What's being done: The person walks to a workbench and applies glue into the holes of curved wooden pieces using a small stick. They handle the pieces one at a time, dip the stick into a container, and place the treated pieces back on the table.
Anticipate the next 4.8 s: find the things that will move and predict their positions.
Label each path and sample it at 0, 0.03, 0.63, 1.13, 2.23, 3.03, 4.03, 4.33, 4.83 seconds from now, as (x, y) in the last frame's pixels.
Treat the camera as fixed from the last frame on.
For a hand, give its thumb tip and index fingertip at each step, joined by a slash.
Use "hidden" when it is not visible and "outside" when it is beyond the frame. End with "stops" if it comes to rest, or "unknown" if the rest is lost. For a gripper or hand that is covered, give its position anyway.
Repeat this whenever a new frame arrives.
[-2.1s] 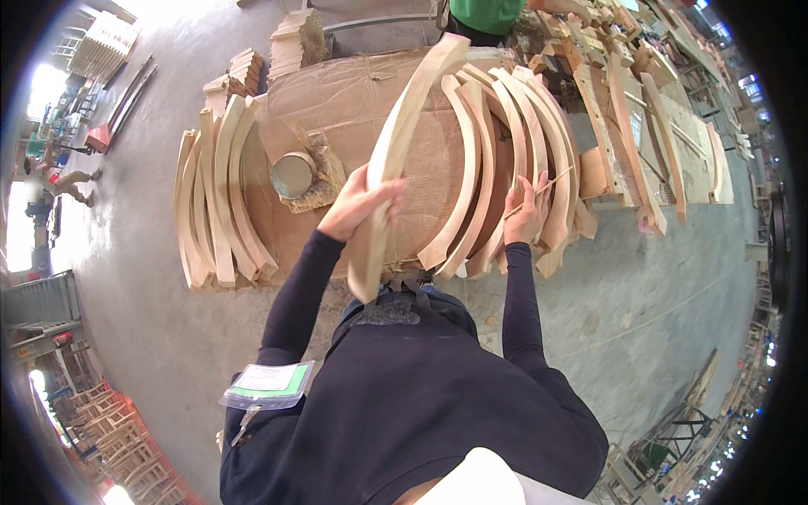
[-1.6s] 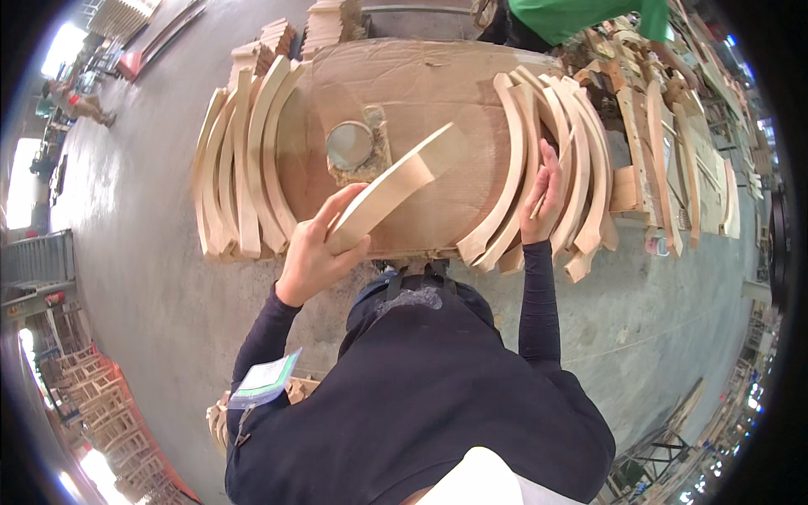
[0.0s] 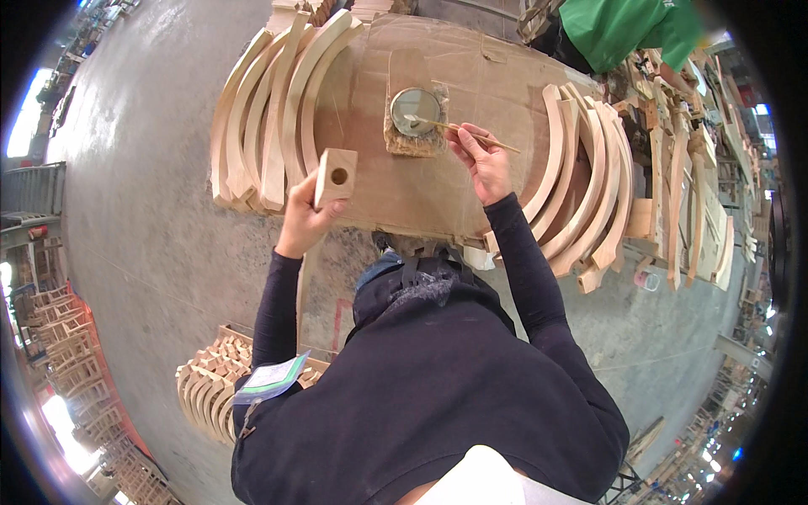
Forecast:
thin wooden glue stick: (465, 133) (464, 132) (467, 133) (472, 131) (477, 163) (483, 174) (493, 154) (510, 139) (549, 141)
curved wooden piece: (316, 221) (318, 222) (364, 208) (369, 199) (365, 223) (363, 225) (378, 221) (379, 219) (392, 214)
left hand: (346, 203)/(340, 176) (350, 204)/(345, 177) (392, 192)/(386, 169) (400, 187)/(393, 167) (403, 191)/(398, 167) (398, 188)/(394, 184) (424, 195)/(412, 163) (426, 195)/(413, 161) (439, 189)/(423, 160)
right hand: (466, 132)/(461, 127) (467, 133)/(463, 126) (473, 129)/(474, 134) (475, 129)/(475, 126) (485, 164)/(491, 164) (495, 179)/(502, 180) (509, 149)/(511, 163) (527, 141)/(527, 150) (504, 143)/(523, 142)

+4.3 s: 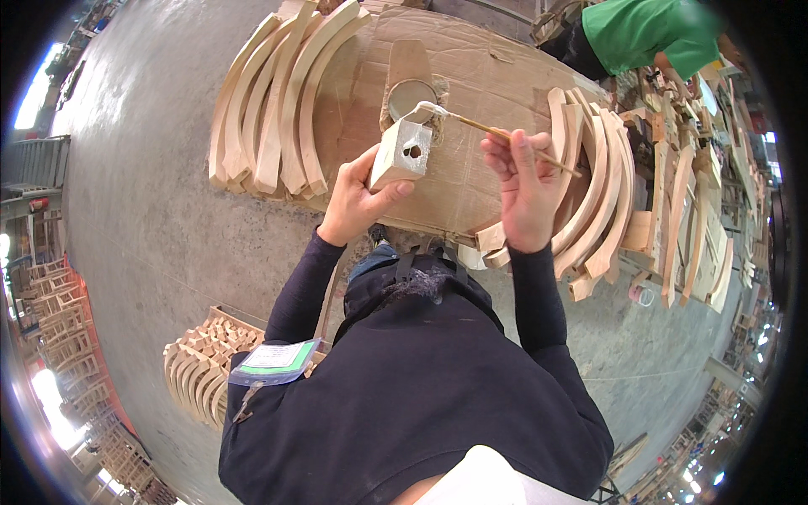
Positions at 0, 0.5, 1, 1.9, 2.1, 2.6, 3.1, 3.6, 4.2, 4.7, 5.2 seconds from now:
thin wooden glue stick: (502, 135) (536, 137) (552, 126) (563, 162) (552, 156) (534, 161) (514, 186) (524, 169) (529, 176) (627, 256) (632, 373)
curved wooden piece: (365, 208) (376, 202) (379, 198) (373, 191) (375, 194) (372, 194) (378, 190) (379, 189) (376, 186) (372, 120) (621, 97)
left hand: (413, 186)/(404, 152) (427, 182)/(415, 152) (433, 180)/(417, 145) (428, 177)/(424, 147) (429, 184)/(431, 154) (422, 185)/(423, 172) (430, 178)/(433, 156) (432, 178)/(437, 155) (438, 164)/(439, 148) (514, 32)/(505, 53) (698, 222)/(713, 237)
right hand: (519, 138)/(519, 148) (489, 135)/(509, 136) (507, 122)/(525, 127) (583, 156)/(582, 162) (569, 153)/(567, 158) (542, 165)/(548, 163) (516, 188)/(532, 188) (527, 174)/(542, 177) (528, 189)/(546, 194) (622, 249)/(622, 269) (628, 379)/(628, 379)

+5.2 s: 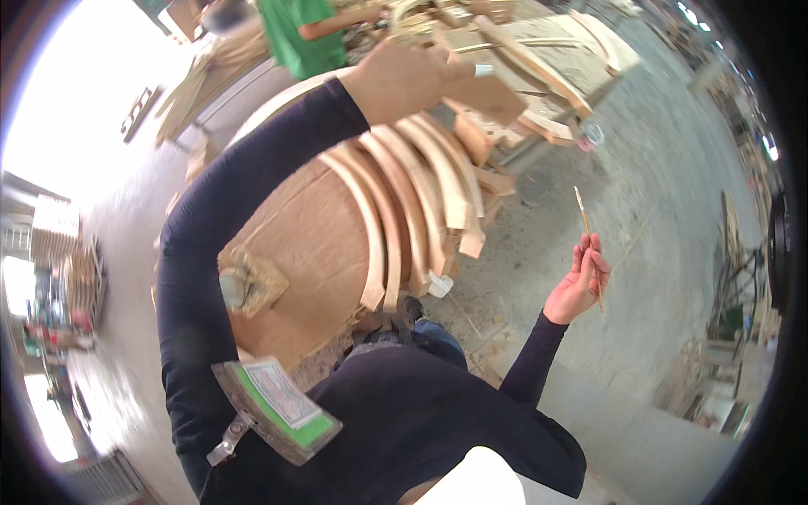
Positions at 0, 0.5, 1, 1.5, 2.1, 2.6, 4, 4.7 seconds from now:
thin wooden glue stick: (590, 246) (616, 306) (612, 339) (605, 324) (536, 202) (316, 227) (272, 285) (267, 275)
curved wooden piece: (360, 78) (480, 82) stops
curved wooden piece: (533, 66) (533, 66) (496, 75) (498, 74) (471, 74) stops
curved wooden piece: (190, 338) (190, 338) (190, 338) (190, 338) (190, 338) (190, 338) (205, 343) (192, 341)
left hand: (435, 88)/(465, 68) (541, 105)/(562, 124) (532, 95)/(545, 88) (534, 101)/(540, 84) (364, 186)/(372, 164) (241, 338)/(233, 330) (211, 337)/(196, 336) (191, 329)/(179, 323)
right hand: (591, 255)/(593, 254) (615, 318)/(615, 317) (611, 345)/(611, 344) (605, 329)/(606, 329) (546, 211)/(548, 208) (318, 219)/(321, 220) (271, 283)/(274, 278) (263, 277)/(267, 272)

